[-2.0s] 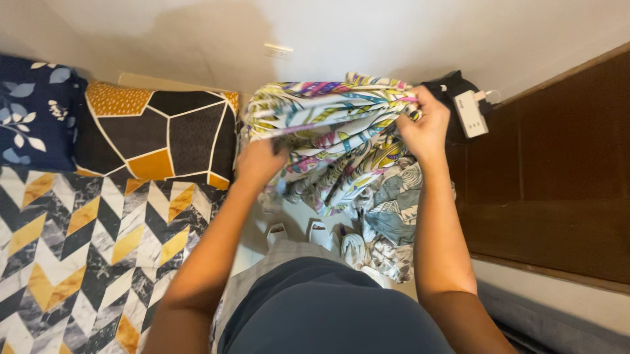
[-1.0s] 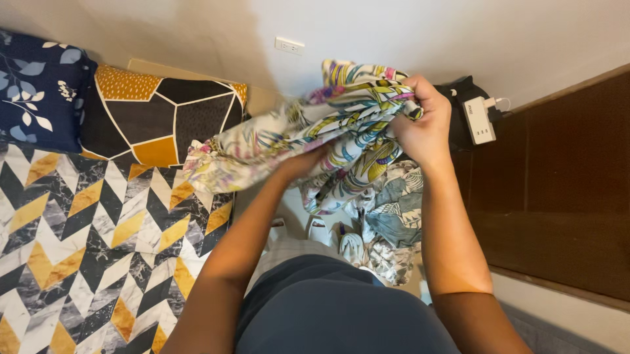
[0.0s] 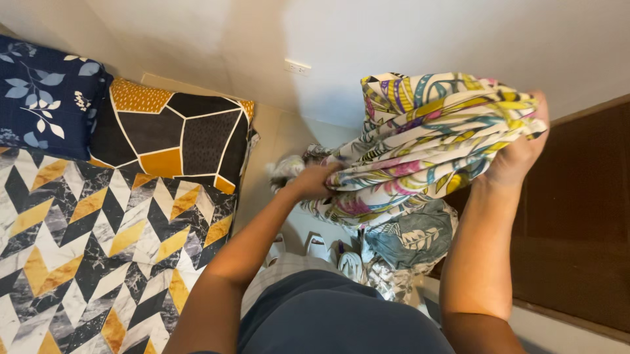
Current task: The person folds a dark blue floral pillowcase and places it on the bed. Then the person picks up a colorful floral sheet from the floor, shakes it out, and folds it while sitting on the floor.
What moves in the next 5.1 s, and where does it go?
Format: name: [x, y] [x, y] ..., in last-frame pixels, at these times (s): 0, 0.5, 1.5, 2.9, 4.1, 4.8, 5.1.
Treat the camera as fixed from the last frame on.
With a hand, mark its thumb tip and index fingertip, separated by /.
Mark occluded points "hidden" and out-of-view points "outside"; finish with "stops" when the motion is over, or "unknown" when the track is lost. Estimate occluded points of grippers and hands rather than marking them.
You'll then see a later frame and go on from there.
colorful floral sheet: [413, 143] [406, 154] [289, 123] [309, 144] [357, 161] [340, 145] [344, 148]
left hand: [337, 196]/[342, 169] [250, 165]/[246, 151] [122, 82]/[119, 73] [199, 128]/[197, 115] [334, 142]/[333, 141] [226, 123]/[217, 99] [206, 133]/[203, 118]
right hand: [506, 109]/[512, 114] [566, 101]/[579, 102] [454, 105]/[460, 93] [444, 126]/[446, 119] [390, 139]/[392, 129] [452, 127]/[472, 106] [485, 123]/[495, 114]

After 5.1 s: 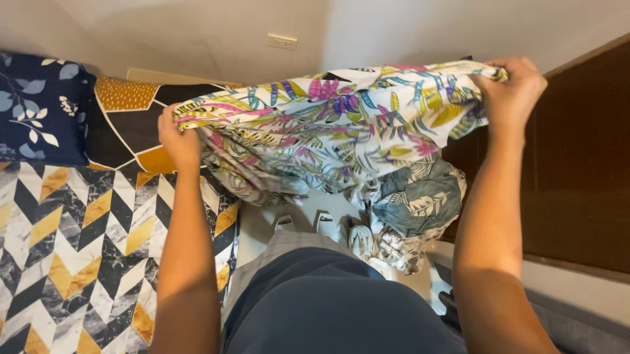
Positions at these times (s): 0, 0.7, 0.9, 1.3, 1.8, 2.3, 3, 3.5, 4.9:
colorful floral sheet: [330, 123] [305, 149] [293, 133] [244, 121] [279, 140] [307, 167] [246, 139] [252, 146] [342, 150]
left hand: [186, 123]/[180, 107] [326, 104]/[333, 95] [304, 79]/[309, 69] [70, 52]/[82, 32] [150, 87]/[128, 62] [348, 123]/[342, 124] outside/[10, 42] [27, 58]/[43, 67] [288, 173]/[279, 167]
right hand: [479, 78]/[491, 67] [332, 135]/[334, 114] [313, 167]/[318, 153] [387, 134]/[390, 129] [436, 104]/[430, 102] [344, 127]/[351, 106] [411, 150]/[415, 138] [431, 124]/[431, 116] [489, 50]/[480, 61]

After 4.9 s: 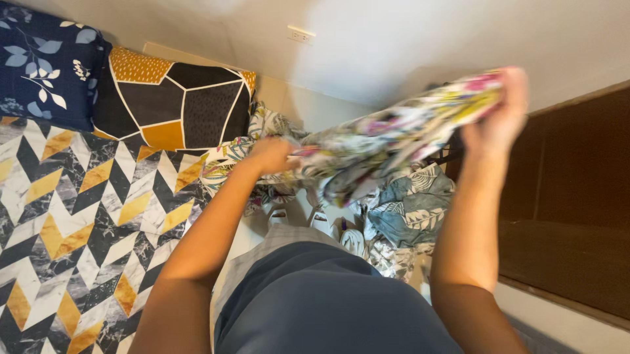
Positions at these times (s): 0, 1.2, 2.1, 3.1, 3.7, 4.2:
colorful floral sheet: [354, 152] [289, 167] [308, 142] [304, 157] [282, 129] [289, 125]
left hand: [297, 169]/[289, 162] [290, 79]/[305, 80] [264, 127]/[265, 106] [327, 103]/[320, 101] [208, 13]/[201, 35] outside
right hand: [512, 73]/[502, 83] [358, 126]/[351, 112] [390, 83]/[401, 71] [344, 113]/[347, 103] [365, 135]/[358, 132] [498, 115]/[489, 113]

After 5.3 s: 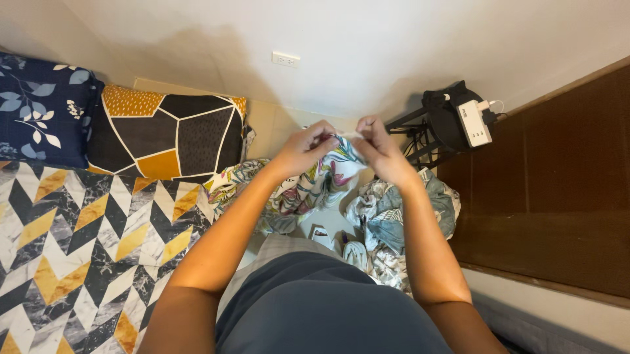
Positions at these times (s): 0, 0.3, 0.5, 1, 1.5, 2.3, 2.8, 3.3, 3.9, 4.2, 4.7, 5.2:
colorful floral sheet: [307, 185] [302, 189] [308, 191] [315, 196] [312, 197] [301, 195] [303, 199] [293, 197] [292, 205] stops
left hand: [335, 143]/[333, 140] [339, 154]/[337, 153] [339, 152]/[337, 146] [334, 163]/[338, 156] [329, 167]/[327, 159] [319, 165]/[316, 160] [321, 179]/[318, 172] [305, 160]/[304, 153] [314, 172]/[314, 163] [315, 175]/[314, 167] [319, 178]/[317, 172] [324, 171]/[326, 164]
right hand: [355, 143]/[354, 134] [360, 143]/[357, 132] [353, 155]/[345, 145] [353, 162]/[354, 154] [349, 150]/[350, 144] [351, 168]/[343, 163] [352, 142]/[363, 152] [343, 162]/[340, 145] [340, 145]/[343, 137] [344, 148]/[339, 138] [354, 130]/[354, 129] [332, 137]/[324, 137]

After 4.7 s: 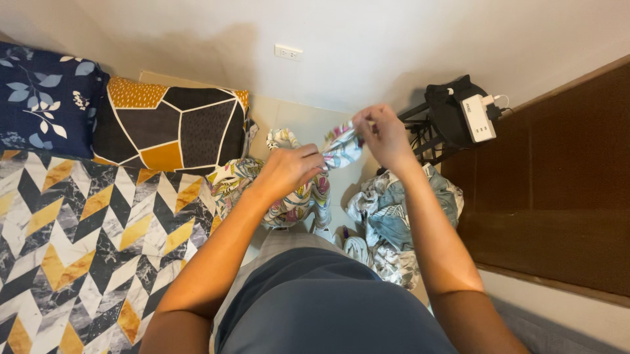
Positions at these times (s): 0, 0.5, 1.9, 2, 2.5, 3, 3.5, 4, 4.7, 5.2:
colorful floral sheet: [298, 200] [298, 200] [297, 173] [296, 173] [271, 190] [268, 195] [267, 197] [271, 196] [274, 188] [274, 195]
left hand: [321, 171]/[319, 166] [326, 164]/[328, 157] [299, 146]/[292, 134] [291, 138]/[286, 129] [288, 163]/[295, 166] [282, 169]/[290, 162] [276, 179]/[287, 173] [277, 177]/[289, 171] [286, 162]/[294, 153] [291, 174]/[296, 168]
right hand: [358, 122]/[357, 122] [335, 129]/[326, 129] [370, 139]/[362, 134] [361, 153]/[352, 146] [301, 179]/[303, 167] [299, 169]/[297, 162] [286, 165]/[287, 145] [282, 166]/[275, 151] [307, 149]/[300, 139] [298, 168]/[294, 156]

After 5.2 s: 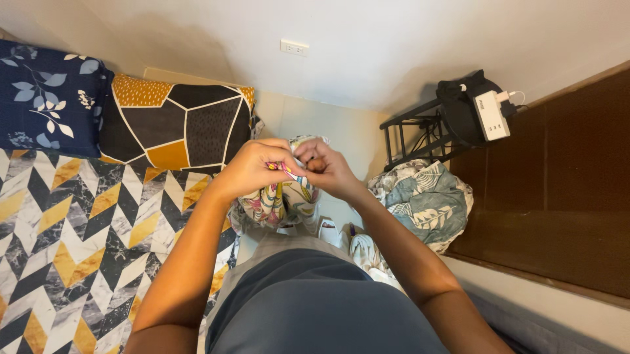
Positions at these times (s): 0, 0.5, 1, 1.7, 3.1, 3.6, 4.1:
colorful floral sheet: [279, 200] [275, 203] [281, 196] [284, 196] [324, 144] [301, 143] [286, 151]
left hand: [295, 180]/[301, 173] [293, 181]/[298, 174] [293, 171]/[300, 158] [296, 158]/[304, 146] [304, 89]/[301, 85] [295, 68]/[287, 60] [296, 78]/[280, 76]
right hand: [303, 172]/[299, 160] [298, 174]/[294, 158] [307, 154]/[306, 146] [312, 164]/[311, 160] [536, 4]/[548, 11] [366, 121]/[375, 108] [346, 100]/[349, 106]

